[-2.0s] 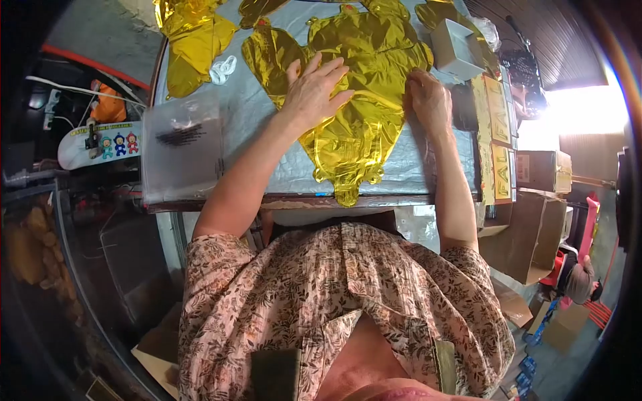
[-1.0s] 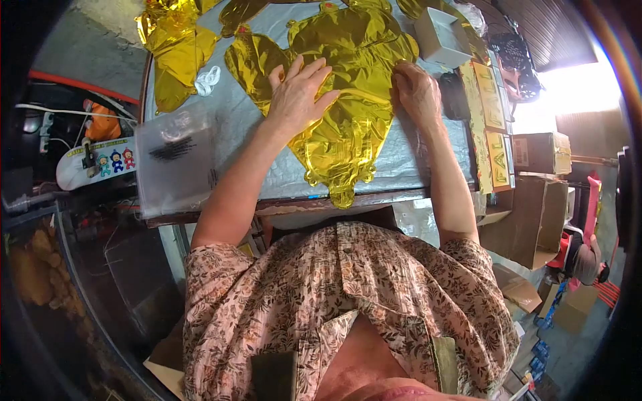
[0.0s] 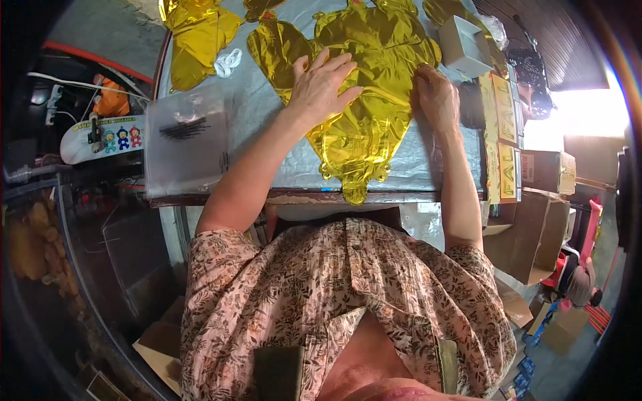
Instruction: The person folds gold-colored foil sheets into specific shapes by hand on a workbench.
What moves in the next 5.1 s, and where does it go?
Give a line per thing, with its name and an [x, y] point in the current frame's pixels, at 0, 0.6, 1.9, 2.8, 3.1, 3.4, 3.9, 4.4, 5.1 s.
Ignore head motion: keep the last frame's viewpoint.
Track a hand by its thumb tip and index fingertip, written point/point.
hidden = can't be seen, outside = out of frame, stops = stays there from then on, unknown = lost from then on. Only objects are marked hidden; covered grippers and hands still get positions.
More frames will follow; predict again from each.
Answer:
gold foil balloon sheet: [359, 93] [360, 95] [345, 91] [353, 89] stops
left hand: [357, 90]/[351, 64] [357, 90]/[350, 64] [283, 81]/[259, 82] [320, 64]/[310, 54] [321, 66]/[324, 55] [345, 67]/[342, 54] [349, 73]/[346, 55] [351, 75]/[346, 54] unknown
right hand: [420, 78]/[419, 69] [421, 78]/[420, 69] [367, 79]/[360, 69] stops

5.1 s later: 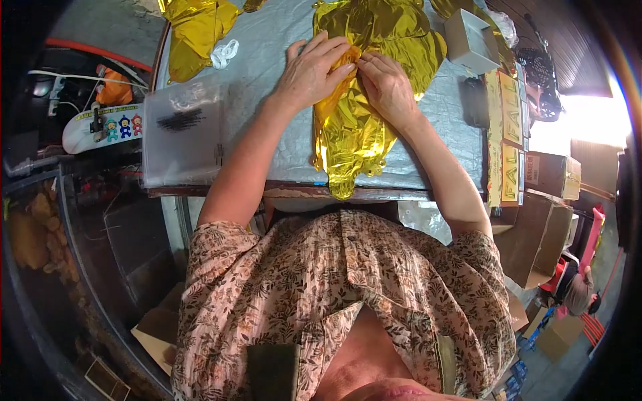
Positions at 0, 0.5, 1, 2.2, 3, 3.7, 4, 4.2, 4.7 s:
gold foil balloon sheet: [354, 83] [353, 84] [351, 91] [355, 91] [358, 81] [366, 85] stops
right hand: [362, 74]/[359, 60] [367, 72]/[362, 48] [362, 71]/[361, 60] [357, 76]/[363, 60] [358, 76]/[364, 59] [407, 16]/[418, 10] [405, 12]/[423, 10] [403, 15]/[418, 15] outside

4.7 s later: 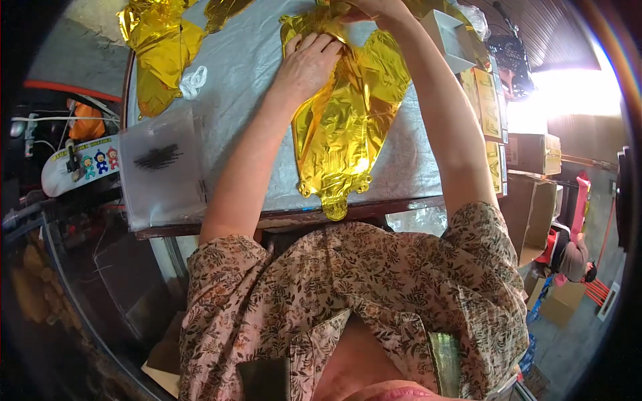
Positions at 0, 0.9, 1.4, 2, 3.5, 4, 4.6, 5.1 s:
left hand: [338, 57]/[341, 42] [337, 56]/[340, 40] [338, 55]/[346, 26] [335, 58]/[328, 35] [335, 57]/[334, 38] stops
right hand: outside/[353, 3] [359, 44]/[346, 35] [353, 51]/[340, 41] [366, 44]/[346, 34] [370, 52]/[350, 44] [395, 62]/[381, 48] [398, 68]/[416, 70] [380, 45]/[379, 38]

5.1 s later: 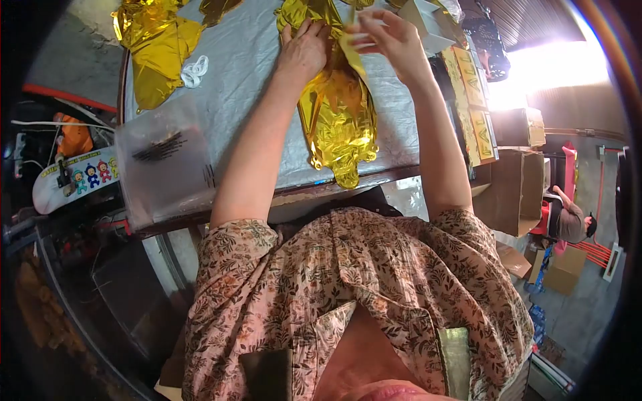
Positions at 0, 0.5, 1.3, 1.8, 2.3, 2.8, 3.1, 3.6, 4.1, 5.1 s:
left hand: [326, 41]/[328, 25] [330, 41]/[329, 15] [312, 46]/[317, 39] [326, 40]/[323, 29] [332, 58]/[335, 37] [334, 58]/[335, 37] [333, 57]/[337, 37] [331, 57]/[339, 38] [334, 52]/[338, 36] [331, 42]/[338, 28]
right hand: [374, 26]/[372, 21] [371, 56]/[348, 35] [359, 52]/[345, 35] [355, 51]/[343, 35] [364, 56]/[345, 35] [376, 55]/[353, 26] [371, 53]/[347, 28] [366, 54]/[344, 29] [365, 53]/[344, 32] [370, 47]/[347, 26]

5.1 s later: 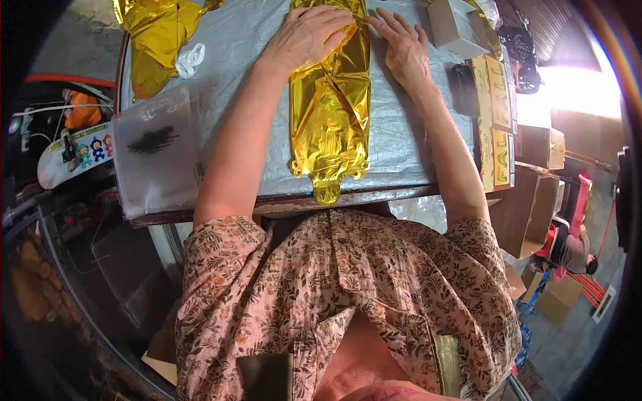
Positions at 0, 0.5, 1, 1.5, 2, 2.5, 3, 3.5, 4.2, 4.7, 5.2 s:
gold foil balloon sheet: [330, 83] [330, 84] [330, 85] [331, 83] [335, 86] [330, 88] [331, 90] [333, 87] [338, 98] [333, 84] [336, 80]
left hand: [343, 34]/[353, 18] [345, 36]/[354, 18] [339, 35]/[354, 23] [343, 33]/[356, 22] [341, 33]/[354, 23] [341, 33]/[352, 25] [352, 40]/[357, 26] [356, 52]/[359, 27] [358, 52]/[360, 27] [350, 46]/[360, 23] [354, 43]/[355, 17]
right hand: [390, 42]/[365, 17] [376, 35]/[366, 20] [398, 45]/[368, 25] [331, 114]/[331, 72] [353, 84]/[356, 46] [340, 130]/[341, 79] [320, 133]/[325, 81] [347, 143]/[333, 102] [318, 214]/[279, 170] [365, 73]/[364, 45] [366, 47]/[361, 27]

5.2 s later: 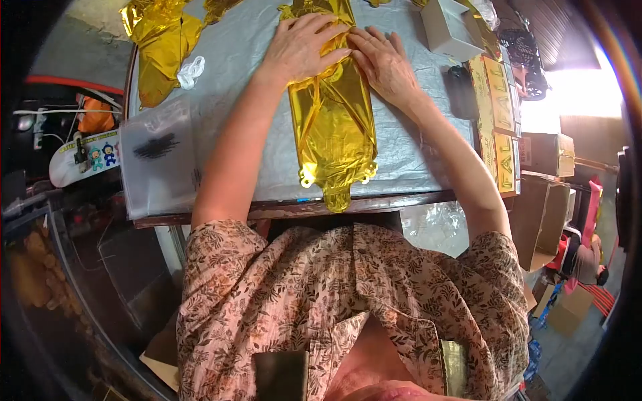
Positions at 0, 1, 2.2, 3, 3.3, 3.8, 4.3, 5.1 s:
left hand: [345, 50]/[344, 25] [343, 30]/[348, 17] [354, 34]/[357, 27] [340, 36]/[348, 30] [339, 46]/[349, 38] [339, 47]/[350, 38] [339, 47]/[352, 36] outside
right hand: [357, 54]/[351, 34] [354, 77]/[349, 61] [349, 84]/[341, 63] [346, 86]/[339, 64] [340, 96]/[329, 75] [312, 172]/[281, 132] [317, 136]/[293, 100] [318, 139]/[291, 100]

